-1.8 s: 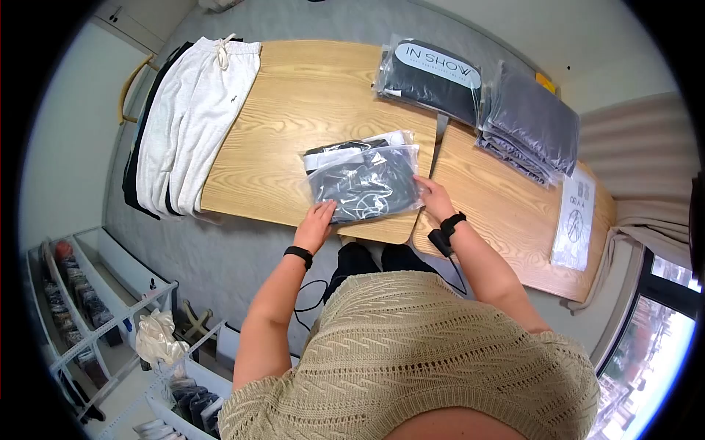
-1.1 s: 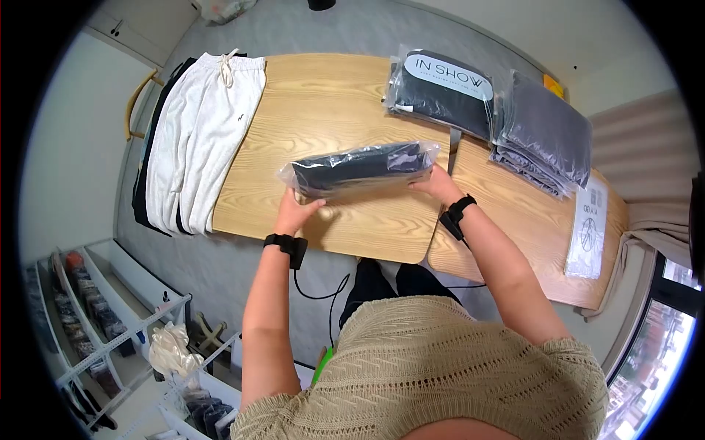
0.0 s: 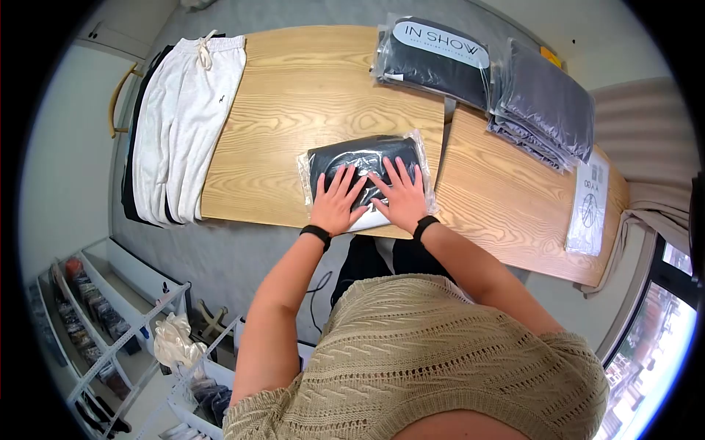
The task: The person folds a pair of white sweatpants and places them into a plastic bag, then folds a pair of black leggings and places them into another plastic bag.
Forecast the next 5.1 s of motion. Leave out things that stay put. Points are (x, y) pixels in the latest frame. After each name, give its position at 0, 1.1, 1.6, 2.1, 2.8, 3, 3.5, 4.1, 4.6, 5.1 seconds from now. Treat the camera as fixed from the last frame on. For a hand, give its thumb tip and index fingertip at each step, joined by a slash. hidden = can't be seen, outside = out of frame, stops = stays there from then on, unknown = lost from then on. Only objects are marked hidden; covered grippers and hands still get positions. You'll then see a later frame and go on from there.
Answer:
bundle of dark clothes in clear plastic bags: (367, 176) (363, 174) (365, 172) (365, 169) (361, 176) (362, 174) (361, 175) (366, 184) (369, 191) (434, 61)
left hand: (365, 205)/(364, 174) (367, 196)/(366, 163) (373, 191)/(368, 157) (371, 190)/(367, 157) (341, 202)/(355, 177) (341, 203)/(355, 177) (342, 202)/(356, 175) (320, 205)/(316, 199) (315, 222)/(303, 194) (364, 85)/(355, 50)
right hand: (376, 197)/(371, 171) (373, 186)/(368, 160) (374, 180)/(373, 152) (372, 178)/(371, 151) (378, 186)/(374, 160) (378, 184)/(373, 160) (379, 183)/(375, 159) (414, 192)/(418, 183) (425, 217)/(417, 184) (493, 108)/(495, 80)

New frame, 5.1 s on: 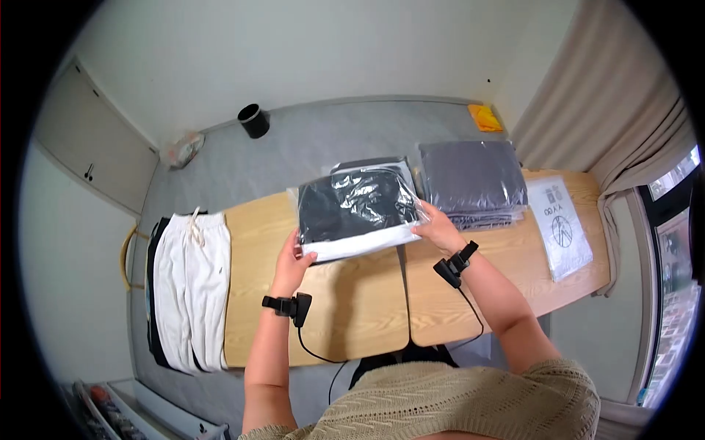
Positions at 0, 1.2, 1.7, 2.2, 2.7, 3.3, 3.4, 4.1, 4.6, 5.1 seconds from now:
bundle of dark clothes in clear plastic bags: (357, 211) (371, 187) stops
white sweatpants: (192, 286) (199, 292) (200, 288) (197, 289) (199, 290) (206, 290) (214, 293) (308, 324) (312, 327) (325, 336)
left hand: (314, 252)/(300, 226) (231, 328)/(220, 329) (221, 334)/(219, 331) (234, 335)/(228, 331) (236, 337)/(233, 333) (253, 339)/(251, 335) (281, 334)/(276, 330) (258, 315)/(248, 308) (242, 311)/(224, 315) (295, 353)/(288, 350)
right hand: (409, 228)/(407, 201) (358, 282)/(371, 291) (334, 304)/(352, 308) (344, 321)/(362, 319) (354, 334)/(371, 332) (356, 341)/(371, 337) (350, 345)/(364, 340) (368, 335)/(366, 323) (369, 334)/(367, 323) (393, 342)/(393, 333)

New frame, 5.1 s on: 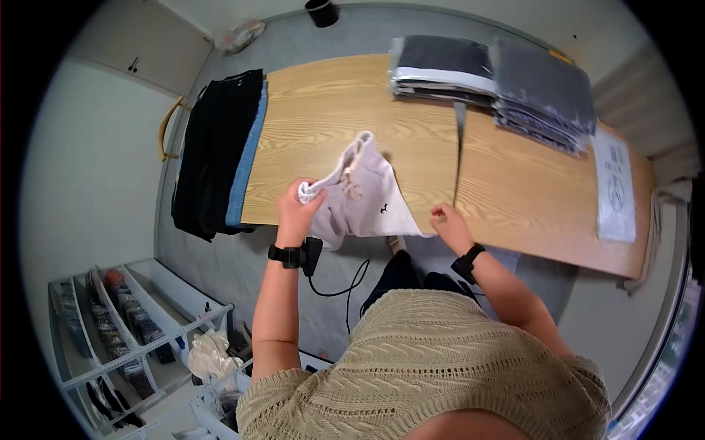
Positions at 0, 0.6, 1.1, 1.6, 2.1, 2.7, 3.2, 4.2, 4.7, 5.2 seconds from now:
white sweatpants: (358, 203) (504, 342) (545, 364) (580, 338) (559, 347) (561, 336) (554, 358) (570, 329) (510, 366) (510, 311)
left hand: (324, 189)/(317, 185) (502, 345)/(503, 331) (530, 340)/(533, 321) (601, 327)/(609, 309) (592, 327)/(610, 307) (581, 342)/(623, 318) (572, 343)/(582, 323) unknown
right hand: (431, 219)/(433, 210) (565, 314)/(562, 306) (610, 346)/(608, 340) (611, 330)/(611, 316) (600, 315)/(605, 301) (580, 324)/(604, 299) (576, 345)/(595, 322) (507, 312)/(513, 304) (506, 301)/(506, 296) (581, 296)/(583, 296)

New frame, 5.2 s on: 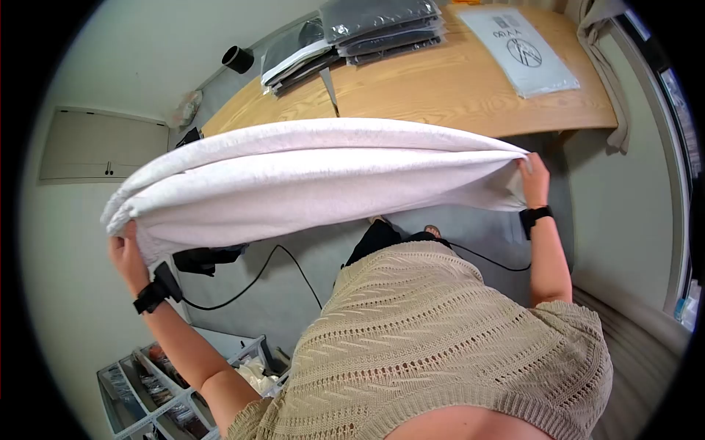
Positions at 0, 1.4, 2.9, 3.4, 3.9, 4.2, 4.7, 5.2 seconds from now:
white sweatpants: (325, 178) (330, 125) (338, 119) (323, 123) (325, 131) (328, 131) (326, 127) (321, 130)
left hand: (129, 219)/(125, 211) (299, 182)/(298, 166) (315, 175)/(319, 165) (311, 171)/(312, 161) (298, 175)/(301, 163) (280, 183)/(282, 175) (281, 165)/(280, 176) (258, 190)/(260, 186)
right hand: (518, 157)/(523, 156) (452, 81)/(467, 84) (448, 68)/(453, 59) (341, 160)/(331, 149) (359, 153)/(348, 145) (384, 138)/(375, 133) (372, 115)/(380, 113) (377, 115)/(392, 114)

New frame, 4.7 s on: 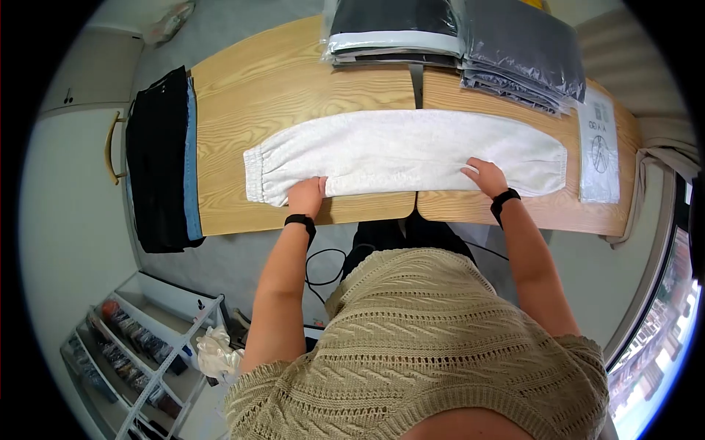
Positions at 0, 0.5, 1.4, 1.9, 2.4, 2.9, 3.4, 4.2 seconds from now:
white sweatpants: (402, 152) (396, 154) (425, 158) (431, 156) (437, 155) (442, 156) (440, 156) (404, 158)
left hand: (323, 176)/(315, 185) (284, 200)/(286, 194) (377, 174)/(371, 165) (376, 171)/(368, 167) (373, 168)/(367, 162) (375, 169)/(367, 162) (374, 167)/(365, 161) (380, 164)/(368, 163)
right hand: (464, 167)/(468, 164) (466, 167)/(479, 170) (491, 190)/(492, 181) (550, 186)/(548, 178) (553, 181)/(556, 174) (559, 159)/(555, 156) (560, 160)/(562, 159) (441, 168)/(457, 154)

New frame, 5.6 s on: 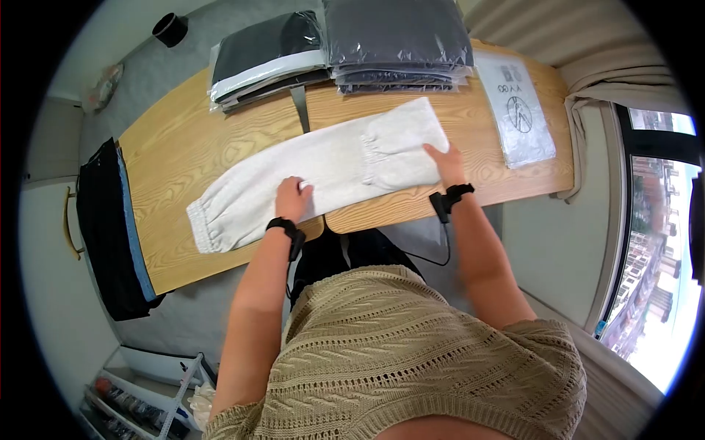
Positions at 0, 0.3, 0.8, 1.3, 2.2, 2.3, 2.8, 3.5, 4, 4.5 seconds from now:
white sweatpants: (328, 170) (334, 169) (330, 170) (328, 170) (332, 168) (325, 168) (284, 184) (300, 178) (338, 167) (342, 165)
left hand: (309, 185)/(301, 181) (320, 181)/(310, 175) (321, 182)/(312, 177) (321, 182)/(312, 176) (322, 179)/(313, 174) (321, 180)/(314, 175) (273, 206)/(273, 198) (316, 217)/(325, 199) (336, 206)/(340, 187) (378, 165)/(368, 165)
right hand: (424, 144)/(430, 139) (387, 161)/(404, 143) (372, 165)/(384, 143) (432, 156)/(449, 150) (402, 169)/(405, 159) (376, 182)/(382, 162) (322, 204)/(304, 188) (373, 176)/(375, 153) (438, 167)/(439, 173) (423, 112)/(422, 104)

